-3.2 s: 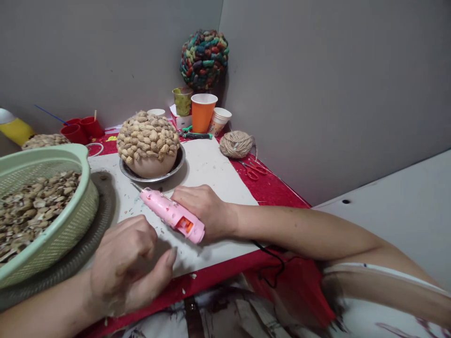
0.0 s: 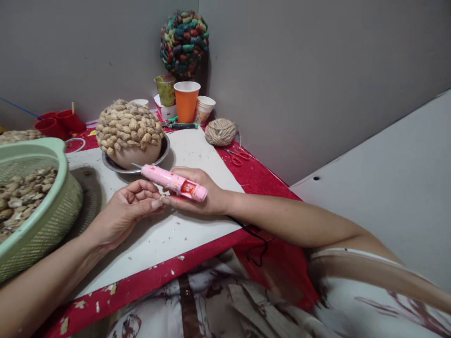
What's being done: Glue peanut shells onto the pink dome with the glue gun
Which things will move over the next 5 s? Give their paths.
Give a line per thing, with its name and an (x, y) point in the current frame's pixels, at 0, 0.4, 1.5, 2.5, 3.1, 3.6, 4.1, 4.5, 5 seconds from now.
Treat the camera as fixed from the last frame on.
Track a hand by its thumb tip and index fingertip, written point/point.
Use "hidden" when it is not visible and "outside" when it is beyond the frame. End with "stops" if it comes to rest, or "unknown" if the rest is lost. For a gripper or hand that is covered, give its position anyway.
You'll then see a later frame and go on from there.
pink glue gun: (174, 183) (181, 176) (179, 187) stops
peanut shell: (161, 199) (151, 188) (133, 176) (136, 177) stops
left hand: (163, 202)/(158, 188) (151, 190)/(143, 183) (133, 178)/(127, 176) (135, 180)/(134, 176) (138, 181)/(135, 177) (138, 182)/(130, 174) (137, 183)/(128, 175) stops
right hand: (162, 203)/(171, 195) (165, 194)/(175, 191) (165, 202)/(183, 197) (165, 203)/(182, 199) (166, 204)/(180, 200) (165, 202)/(182, 199) (166, 200)/(184, 199) stops

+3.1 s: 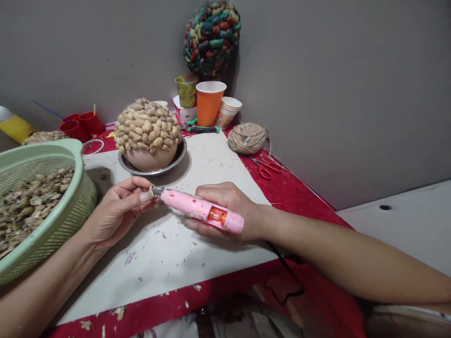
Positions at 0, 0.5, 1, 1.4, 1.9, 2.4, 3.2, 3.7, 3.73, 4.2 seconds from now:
left hand: (153, 195)/(150, 189) (154, 196)/(146, 185) (152, 198)/(143, 186) (152, 196)/(143, 186) (151, 195)/(141, 184) (149, 194)/(140, 182) (150, 194)/(139, 183) stops

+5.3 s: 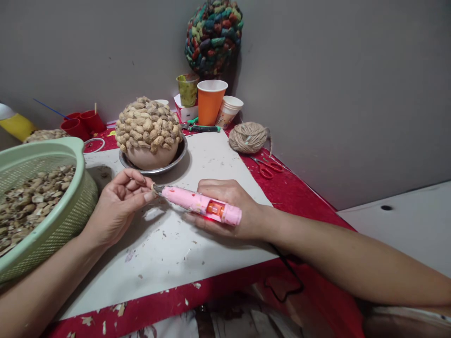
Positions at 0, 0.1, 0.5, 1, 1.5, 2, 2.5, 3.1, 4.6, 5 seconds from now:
pink glue gun: (200, 204) (201, 204) (201, 204) (201, 205) (201, 207) (200, 206) (200, 205) (200, 205) (186, 205) (185, 224)
peanut shell: (154, 190) (155, 190) (155, 189) (155, 189) (153, 186) (152, 185) (151, 184) (151, 184) (125, 174) (122, 175)
left hand: (156, 194)/(143, 185) (156, 193)/(143, 185) (158, 193)/(144, 184) (156, 192)/(142, 184) (156, 192)/(141, 183) (153, 191)/(139, 181) (153, 191)/(138, 181) (152, 190)/(139, 181) (126, 181)/(105, 175) (125, 179)/(109, 175)
right hand: (184, 217)/(202, 218) (184, 218)/(202, 218) (184, 218)/(203, 218) (186, 218)/(203, 219) (186, 220)/(203, 221) (185, 219)/(203, 220) (186, 218)/(205, 219) (187, 217)/(203, 219) (184, 219)/(192, 203) (199, 226)/(193, 199)

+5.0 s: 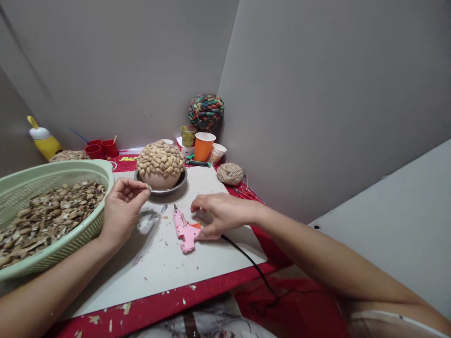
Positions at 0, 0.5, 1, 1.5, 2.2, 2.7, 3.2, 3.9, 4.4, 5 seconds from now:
peanut shell: (149, 188) (146, 188) (146, 184) (148, 171) (152, 171) (153, 171) (154, 170) (149, 170) stops
left hand: (151, 191)/(139, 187) (149, 191)/(141, 189) (151, 187)/(143, 185) (149, 176)/(147, 173) (151, 176)/(151, 173) (150, 175)/(152, 172) (150, 175)/(154, 173) (148, 176)/(144, 166) (145, 176)/(139, 166) (150, 174)/(140, 160)
right hand: (198, 234)/(193, 214) (148, 157)/(149, 138) (160, 153)/(156, 146) (160, 153)/(157, 148) (161, 153)/(158, 148) (162, 154)/(158, 149) (162, 154)/(158, 149) (162, 150)/(159, 141) (150, 170)/(142, 149) (153, 171)/(142, 149)

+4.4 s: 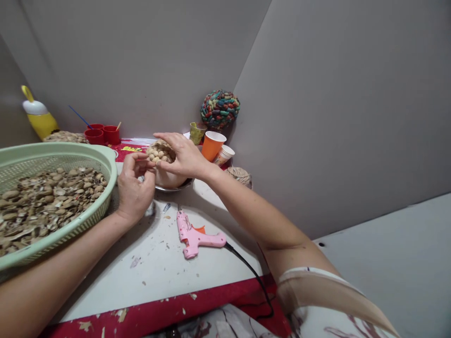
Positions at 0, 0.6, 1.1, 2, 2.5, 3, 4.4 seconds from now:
left hand: (151, 170)/(147, 159) (157, 168)/(146, 151) (158, 169)/(150, 152) (156, 166)/(151, 153) (148, 162)/(143, 150) (161, 181)/(163, 161) (186, 207)/(189, 199)
right hand: (157, 164)/(150, 139) (160, 166)/(150, 140) (160, 164)/(151, 139) (165, 156)/(152, 139) (162, 148)/(154, 135) (189, 167)/(181, 157) (198, 243)/(195, 229)

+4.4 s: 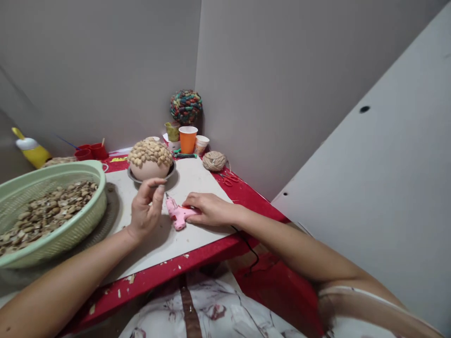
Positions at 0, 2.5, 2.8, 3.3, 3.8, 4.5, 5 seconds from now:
pink glue gun: (179, 214) (203, 155) (202, 155) (201, 156) (220, 143) (230, 141) (207, 159)
translucent glue stick: hidden hidden hidden (119, 139) (157, 124) (173, 157) (152, 203)
right hand: (187, 220)/(183, 210) (191, 165)/(193, 168) (190, 164)/(192, 168) (189, 165)/(192, 169) (207, 144)/(205, 149) (209, 145)/(215, 146) (192, 170)/(192, 168)

